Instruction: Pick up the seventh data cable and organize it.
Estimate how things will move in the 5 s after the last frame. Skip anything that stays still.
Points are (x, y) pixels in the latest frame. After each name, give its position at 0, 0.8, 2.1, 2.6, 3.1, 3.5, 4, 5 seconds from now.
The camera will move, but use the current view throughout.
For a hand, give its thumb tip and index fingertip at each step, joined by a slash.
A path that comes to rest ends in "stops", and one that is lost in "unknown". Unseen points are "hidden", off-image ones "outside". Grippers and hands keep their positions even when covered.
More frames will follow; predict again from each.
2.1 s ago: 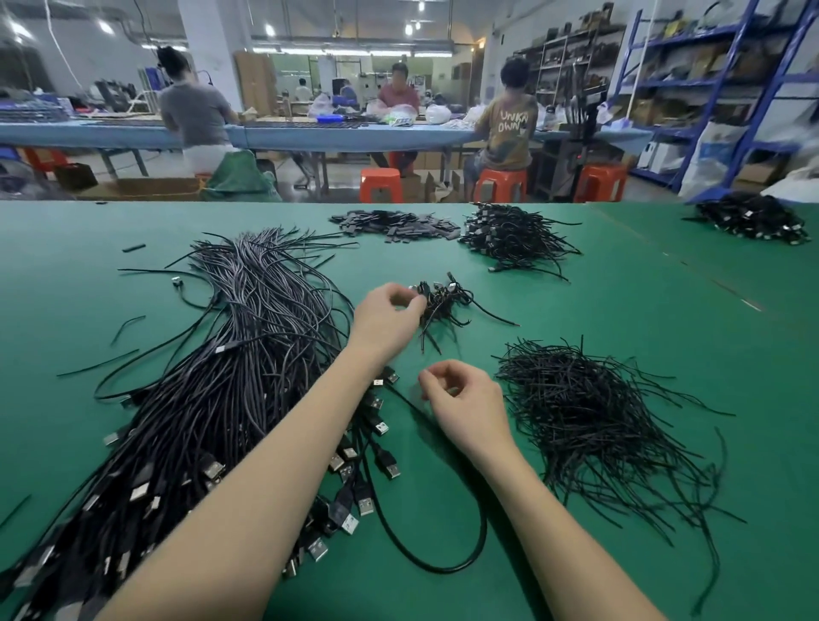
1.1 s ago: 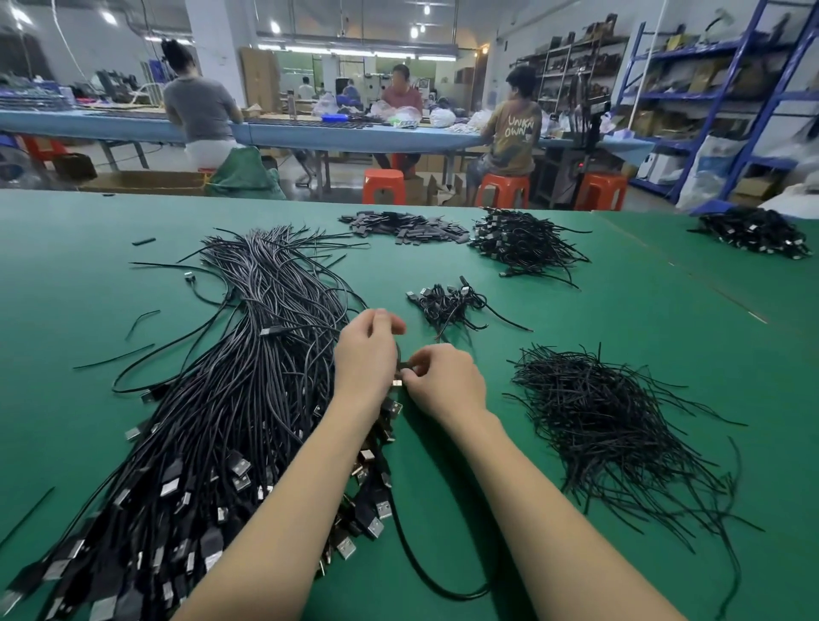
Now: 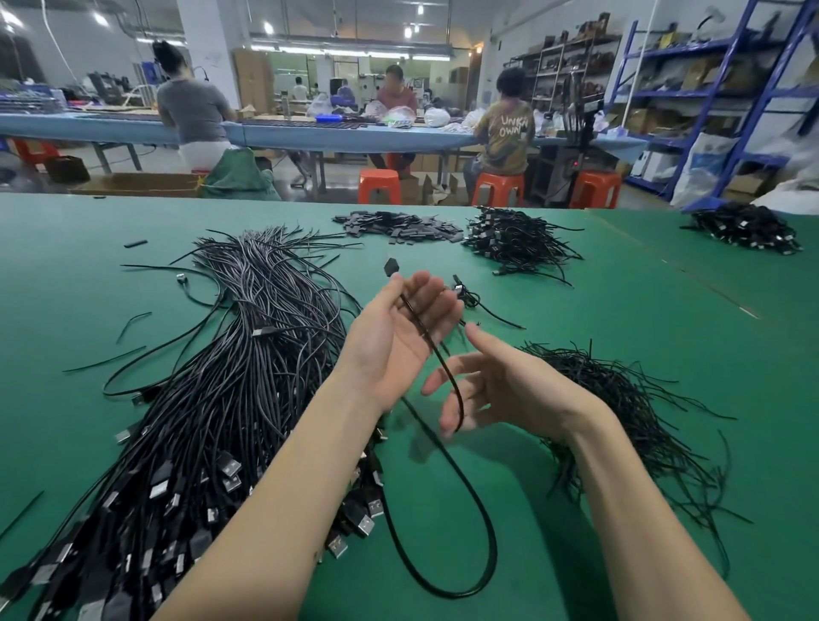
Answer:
black USB data cable: (438, 355) (460, 359) (416, 319) (422, 335) (434, 331) (411, 324) (421, 327) (448, 314)
left hand: (403, 274)/(432, 279) (460, 307)/(489, 342) (390, 275)/(440, 286) (425, 288)/(466, 317) (432, 313)/(451, 351) (393, 289)/(433, 294) (407, 291)/(436, 310) (451, 298)/(456, 333)
right hand: (458, 322)/(426, 393) (475, 282)/(470, 290) (434, 372)/(432, 368) (470, 362)/(476, 350) (468, 342)/(449, 335) (428, 362)/(426, 366) (425, 350)/(440, 338) (458, 313)/(455, 305)

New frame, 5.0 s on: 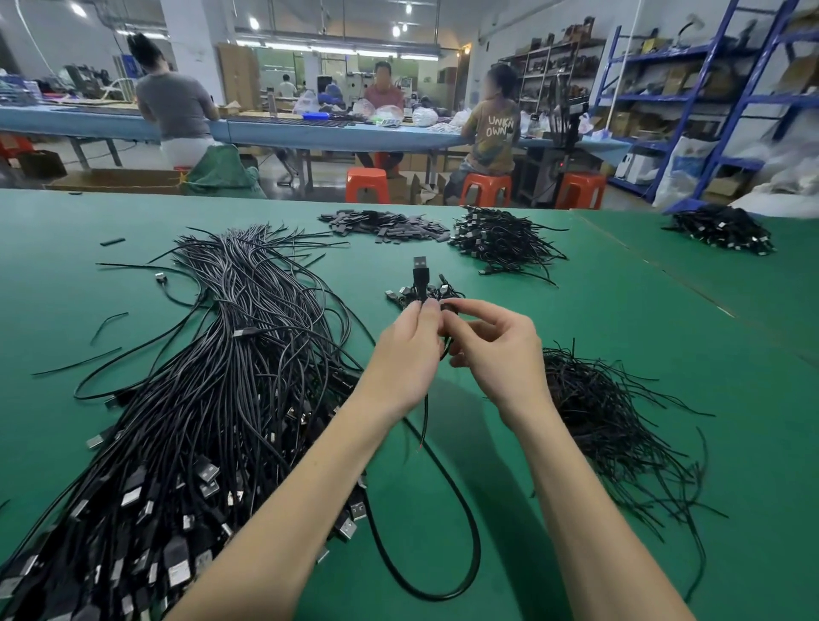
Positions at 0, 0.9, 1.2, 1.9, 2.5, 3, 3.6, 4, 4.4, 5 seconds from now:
black USB data cable: (433, 314) (436, 314) (451, 320) (416, 337) (421, 331) (423, 328) (420, 322) (433, 329) (450, 332) (418, 332)
black twist tie: hidden hidden hidden hidden (482, 283) (425, 322) (432, 322) (448, 330) (467, 332) (426, 322)
left hand: (435, 298)/(440, 333) (433, 326)/(437, 335) (451, 327)/(454, 335) (408, 324)/(409, 329) (418, 323)/(414, 328) (417, 323)/(418, 330) (407, 308)/(413, 320) (430, 317)/(428, 326) (448, 320)/(444, 333) (434, 325)/(420, 333)
right hand: (443, 313)/(440, 305) (437, 316)/(430, 303) (450, 311)/(449, 317) (517, 401)/(500, 393) (478, 293)/(478, 282) (432, 327)/(426, 326) (435, 324)/(434, 325) (454, 332)/(465, 345) (463, 328)/(463, 331) (431, 314)/(428, 320)

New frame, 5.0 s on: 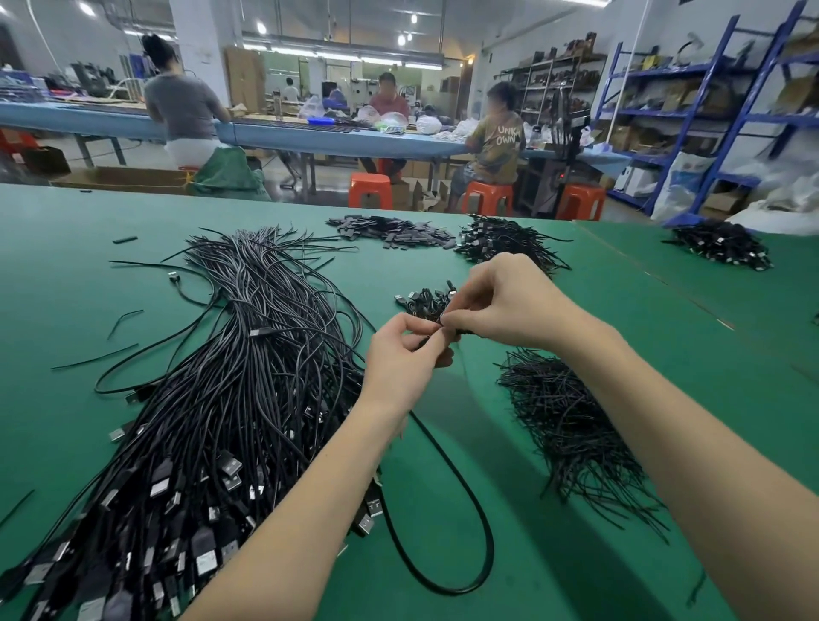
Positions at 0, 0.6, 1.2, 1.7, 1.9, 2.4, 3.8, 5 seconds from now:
black USB data cable: (433, 335) (428, 338) (435, 344) (443, 333) (433, 327) (451, 327) stops
black twist tie: (442, 327) (439, 324) (445, 334) (452, 333) (442, 322) (459, 327) (453, 328) (456, 336)
left hand: (448, 329)/(434, 336) (439, 334)/(442, 327) (439, 334)/(440, 332) (450, 333)/(443, 314) (438, 326)/(436, 312) (452, 328)/(447, 310) (449, 325)/(444, 310) (448, 336)/(442, 317)
right hand: (447, 318)/(444, 324) (439, 323)/(442, 331) (452, 334)/(453, 337) (452, 335)/(453, 337) (461, 336)/(457, 309) (459, 332)/(463, 336) (459, 328)/(456, 347) (457, 339)/(466, 347)

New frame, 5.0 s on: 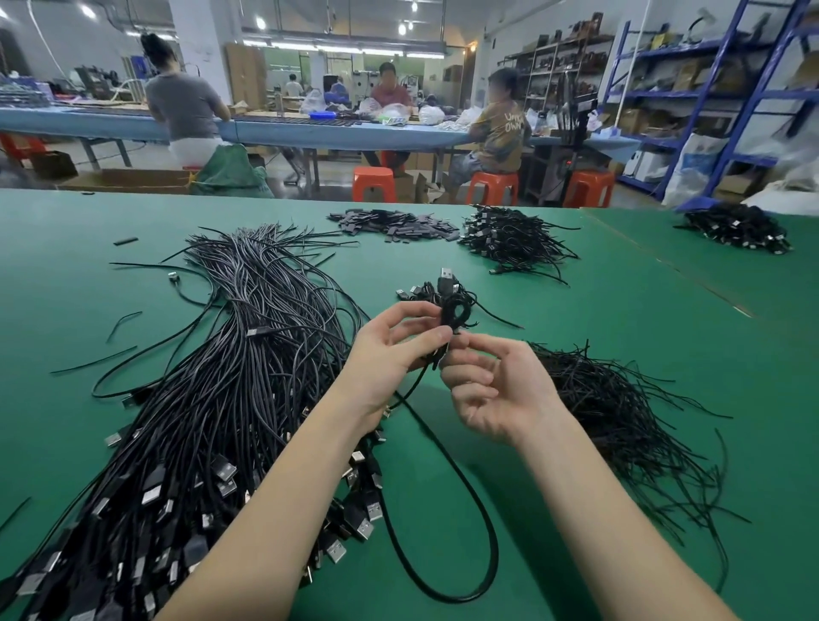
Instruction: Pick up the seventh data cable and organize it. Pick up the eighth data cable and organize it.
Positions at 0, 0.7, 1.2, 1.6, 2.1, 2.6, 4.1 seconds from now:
black USB data cable: (449, 327) (453, 295) (440, 299) (440, 299) (440, 299) hidden hidden
black USB data cable: hidden hidden hidden hidden (384, 380) (449, 311) (428, 343)
left hand: (448, 332)/(442, 312) (457, 276)/(450, 275) (425, 326)/(436, 350) (401, 310)/(420, 340) (392, 309)/(412, 338) (458, 319)/(451, 357) (441, 294)/(475, 331)
right hand: (458, 334)/(467, 343) (447, 356)/(434, 378) (434, 364)/(428, 381) (404, 417)/(396, 427) (384, 377)/(384, 376) (486, 270)/(471, 309) (466, 302)/(455, 306)

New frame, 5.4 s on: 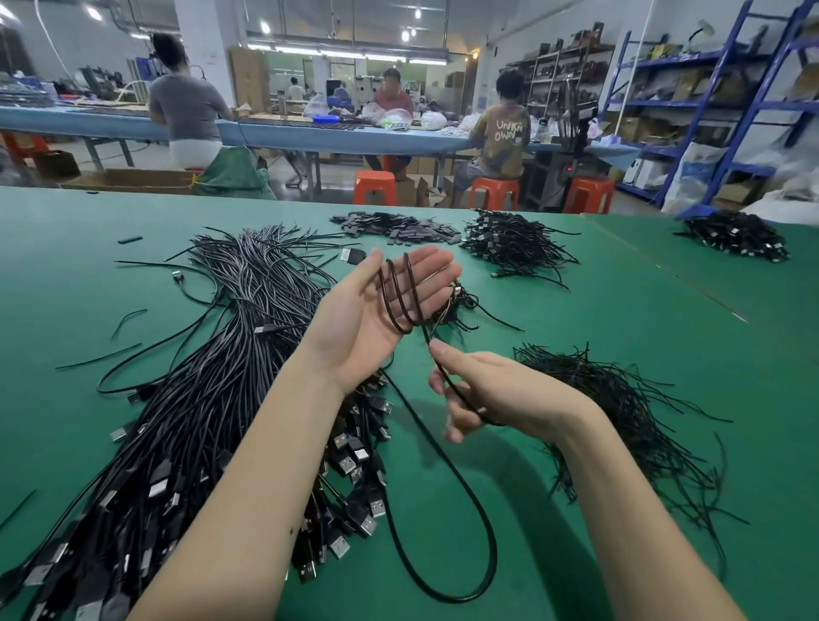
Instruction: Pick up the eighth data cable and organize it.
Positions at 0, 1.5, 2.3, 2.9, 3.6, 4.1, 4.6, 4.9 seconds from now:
black USB data cable: (409, 305) (418, 313) (444, 325) (459, 324) (486, 334) (442, 325) stops
black twist tie: hidden hidden hidden hidden hidden hidden (520, 351) (519, 324)
left hand: (384, 250)/(448, 254) (394, 271)/(437, 282) (428, 279)/(436, 318) (457, 324)/(459, 334) (476, 329)/(477, 338) (435, 322)/(435, 322) (430, 331)/(427, 327) (432, 328)/(431, 327)
right hand: (426, 343)/(437, 390) (446, 345)/(453, 332) (452, 318)/(457, 309) (464, 321)/(463, 316) (484, 313)/(490, 319) (543, 401)/(526, 394) (528, 347)/(518, 347) (520, 324)/(521, 321)

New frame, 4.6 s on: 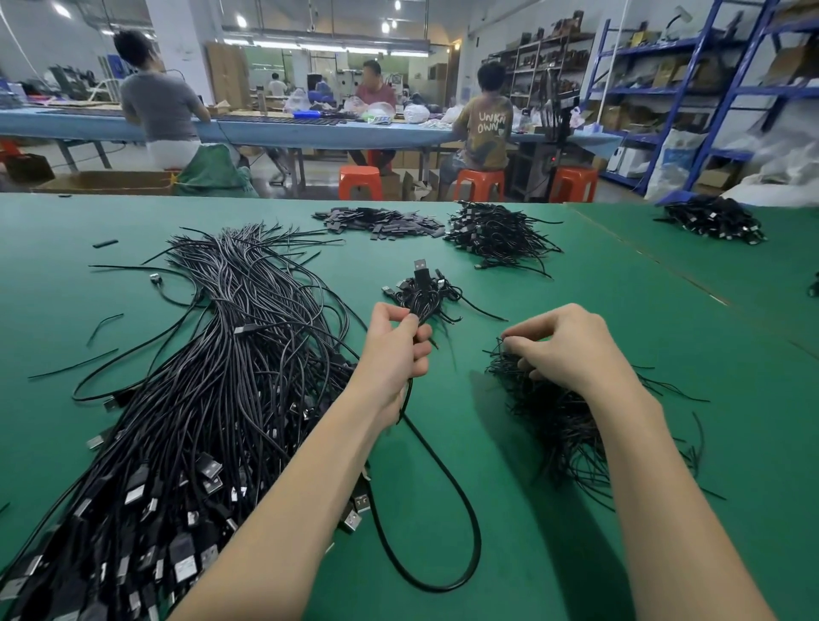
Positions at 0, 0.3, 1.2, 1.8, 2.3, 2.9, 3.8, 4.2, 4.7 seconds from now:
black USB data cable: (417, 320) (421, 319) (421, 325) (422, 318) (459, 331) (434, 324) (415, 319) (409, 310) (408, 307)
black twist tie: (500, 341) (498, 313) (426, 318) (439, 319) (466, 322) (434, 317) (422, 301) (417, 298) (424, 307)
left hand: (411, 324)/(408, 320) (413, 321)/(411, 320) (409, 310)/(421, 321) (414, 305)/(425, 311) (449, 325)/(451, 335) (434, 323)/(436, 321) (421, 304)/(431, 300) (415, 303)/(408, 294) (417, 310)/(416, 287)
right hand: (508, 337)/(499, 337) (499, 313)/(500, 310) (436, 325)/(431, 324) (446, 319)/(431, 324) (476, 326)/(470, 328) (436, 316)/(438, 320) (428, 292)/(426, 296) (423, 294)/(425, 303) (439, 308)/(432, 301)

